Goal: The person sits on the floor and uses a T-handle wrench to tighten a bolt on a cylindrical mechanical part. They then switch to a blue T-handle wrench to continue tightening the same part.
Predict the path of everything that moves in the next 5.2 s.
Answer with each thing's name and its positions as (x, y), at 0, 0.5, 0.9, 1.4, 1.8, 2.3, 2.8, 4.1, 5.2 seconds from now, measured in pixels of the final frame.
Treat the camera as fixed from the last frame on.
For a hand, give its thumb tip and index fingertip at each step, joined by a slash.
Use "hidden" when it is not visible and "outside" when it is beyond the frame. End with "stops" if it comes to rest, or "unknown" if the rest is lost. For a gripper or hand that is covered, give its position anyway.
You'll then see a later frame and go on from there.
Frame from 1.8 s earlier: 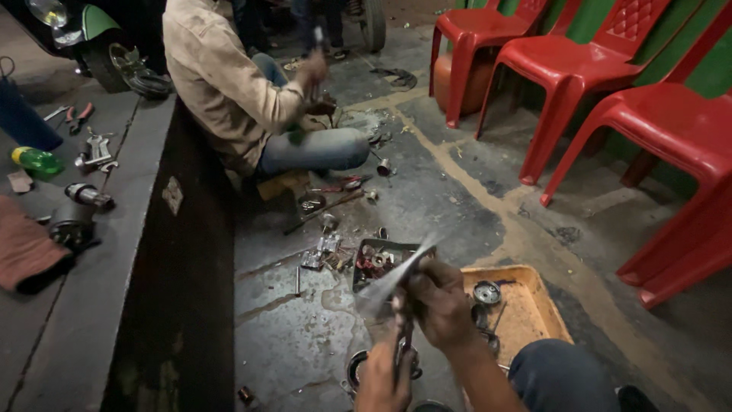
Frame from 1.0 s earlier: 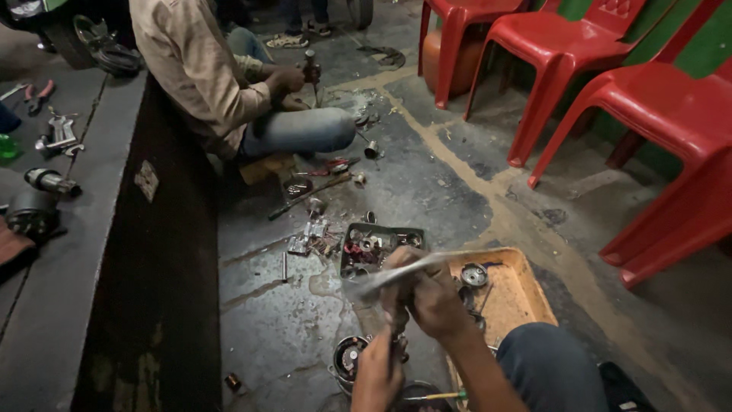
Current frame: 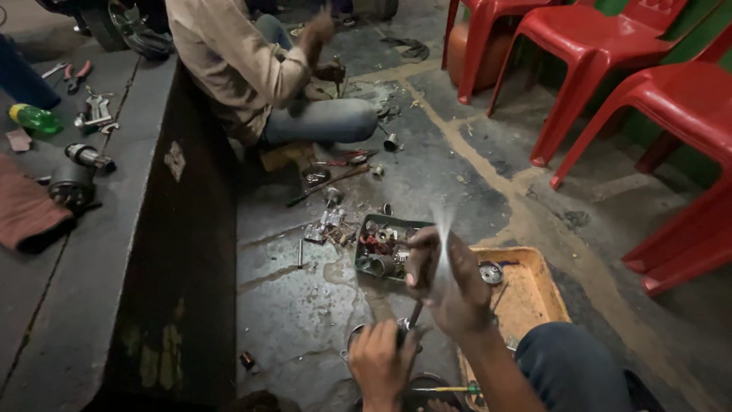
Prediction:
metal T-handle socket wrench: (435, 265) (421, 252) (430, 263) (448, 252) (474, 247) (545, 233) (603, 253) (595, 252) (610, 246)
left hand: (424, 332)/(397, 328) (429, 339)/(400, 296) (423, 338)/(395, 320) (411, 339)/(395, 328) (404, 340)/(393, 326) (409, 338)/(396, 322) (407, 337)/(400, 323) (399, 346)/(381, 311) (403, 343)/(386, 316)
right hand: (457, 247)/(418, 242) (428, 241)/(425, 243) (456, 242)/(416, 257) (446, 250)/(427, 260) (479, 234)/(466, 236) (562, 210)/(535, 218) (614, 217)/(591, 223) (619, 212)/(587, 221) (630, 205)/(593, 221)

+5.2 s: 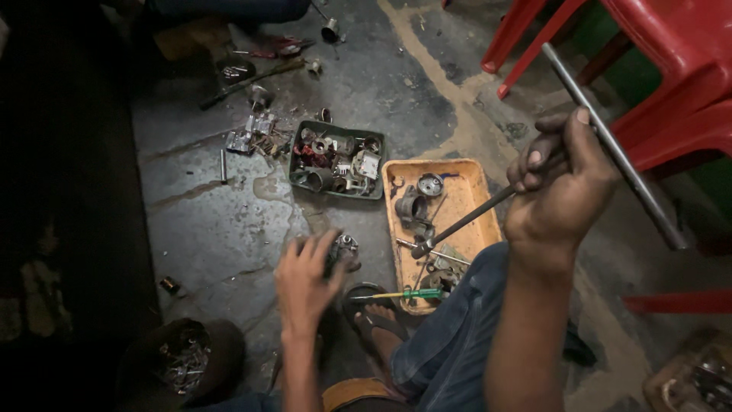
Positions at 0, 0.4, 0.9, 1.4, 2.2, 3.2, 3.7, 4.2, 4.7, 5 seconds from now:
metal T-handle socket wrench: (560, 158) (557, 158) (553, 156) (550, 155) (537, 153) (534, 164) (479, 191) (433, 214) (364, 185) (402, 203)
left hand: (343, 258)/(324, 233) (321, 253)/(310, 234) (326, 256)/(318, 237) (341, 262)/(340, 245) (339, 264)/(338, 246) (337, 268)/(339, 250) (352, 270)/(338, 240) (353, 263)/(344, 240) (345, 264)/(339, 238) (345, 264)/(337, 238)
right hand: (590, 113)/(550, 130) (577, 114)/(539, 133) (574, 111)/(537, 131) (575, 108)/(536, 128) (553, 112)/(517, 130) (545, 117)/(517, 134) (490, 152)/(454, 179) (463, 203)/(419, 202) (365, 201)/(346, 180) (338, 199)/(369, 198)

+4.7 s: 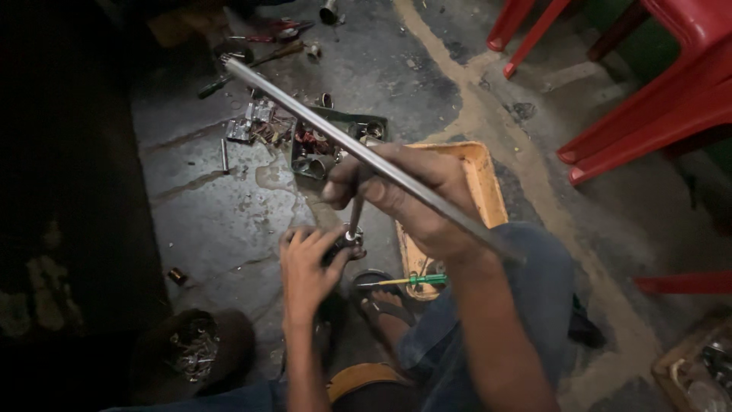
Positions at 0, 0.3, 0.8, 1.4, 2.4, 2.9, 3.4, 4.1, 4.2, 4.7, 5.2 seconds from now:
metal T-handle socket wrench: (366, 172) (405, 189) (353, 172) (355, 164) (367, 167) (396, 177) (371, 160) (368, 166) (376, 173) (355, 172) (355, 170)
left hand: (350, 251)/(343, 226) (350, 252)/(341, 226) (348, 254)/(341, 229) (347, 252)/(342, 229) (266, 252)/(287, 223) (348, 252)/(337, 230) (347, 253)/(343, 228) (348, 251)/(341, 229) (348, 250)/(342, 228) (345, 264)/(346, 223) (352, 245)/(334, 230)
right hand: (368, 188)/(347, 167) (339, 187)/(372, 185) (349, 188)/(338, 167) (357, 185)/(339, 162) (379, 168)/(353, 158) (355, 177)/(357, 167) (365, 175)/(361, 161) (360, 186)/(379, 173) (371, 188)/(385, 179) (357, 173)/(356, 157) (347, 182)/(364, 154)

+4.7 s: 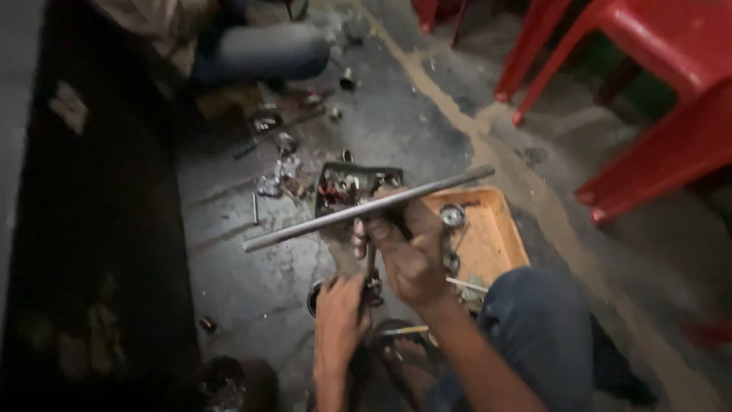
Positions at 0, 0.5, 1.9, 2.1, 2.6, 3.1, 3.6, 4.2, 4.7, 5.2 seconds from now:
metal T-handle socket wrench: (373, 222) (372, 221) (368, 221) (368, 221) (371, 238) (373, 232) (373, 236) (366, 231) (358, 231) (373, 224)
left hand: (367, 311)/(366, 269) (373, 291)/(355, 277) (371, 288)/(372, 264) (373, 279)/(352, 270) (375, 282)/(351, 262) (376, 285)/(350, 272) (371, 284)/(353, 274) (374, 281)/(347, 264) (369, 291)/(350, 269) (376, 295)/(355, 270)
right hand: (374, 223)/(373, 209) (366, 232)/(381, 206) (339, 226)/(341, 226) (339, 226)/(340, 226) (336, 232)/(338, 233) (338, 228)/(338, 226) (334, 224)/(337, 227) (333, 228)/(332, 226) (329, 234)/(331, 231) (337, 231)/(338, 230)

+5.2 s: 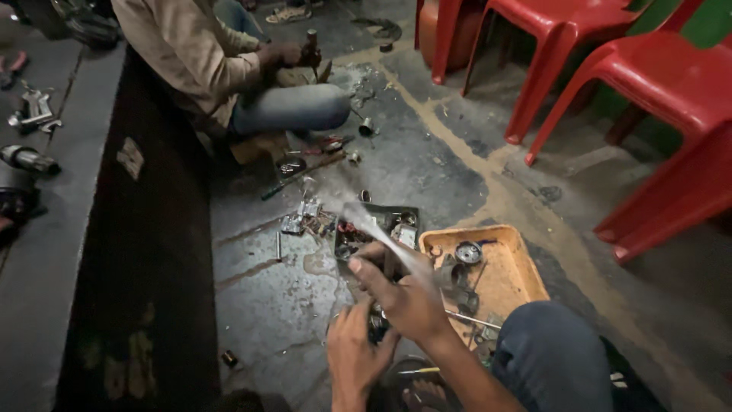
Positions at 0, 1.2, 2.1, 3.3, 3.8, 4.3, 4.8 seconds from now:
metal T-handle socket wrench: (390, 259) (382, 255) (383, 261) (403, 238) (398, 260) (400, 260) (393, 262)
left hand: (393, 332)/(373, 306) (388, 323)/(382, 303) (394, 323)/(359, 294) (399, 320)/(383, 292) (398, 319)/(383, 293) (395, 329)/(387, 302) (392, 325)/(381, 290)
right hand: (356, 265)/(357, 265) (362, 265)/(363, 267) (353, 274)/(355, 268) (374, 253)/(375, 248) (366, 259)/(366, 254) (369, 257)/(369, 254) (361, 265)/(362, 261)

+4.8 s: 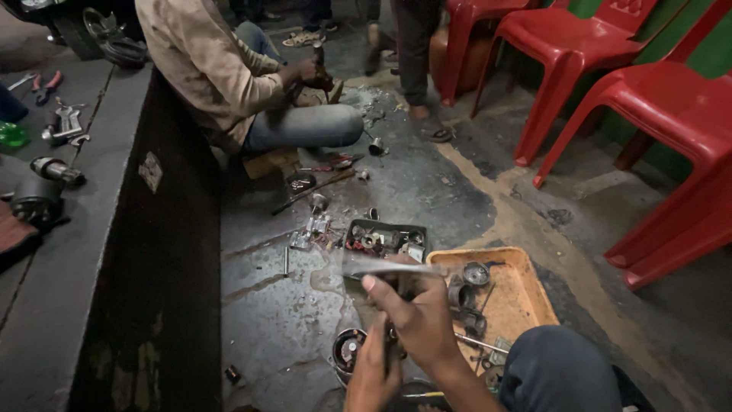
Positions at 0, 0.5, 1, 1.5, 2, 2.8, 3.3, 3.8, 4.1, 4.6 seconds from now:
metal T-handle socket wrench: (400, 282) (399, 269) (390, 265) (408, 272) (389, 268) (382, 263) (386, 259) (387, 260) (406, 283) (388, 268)
left hand: (398, 346)/(387, 309) (408, 350)/(373, 306) (411, 351)/(361, 306) (402, 350)/(377, 316) (397, 348)/(382, 309) (401, 340)/(359, 314) (404, 345)/(362, 312) (410, 345)/(364, 318) (400, 352)/(373, 314) (391, 357)/(379, 333)

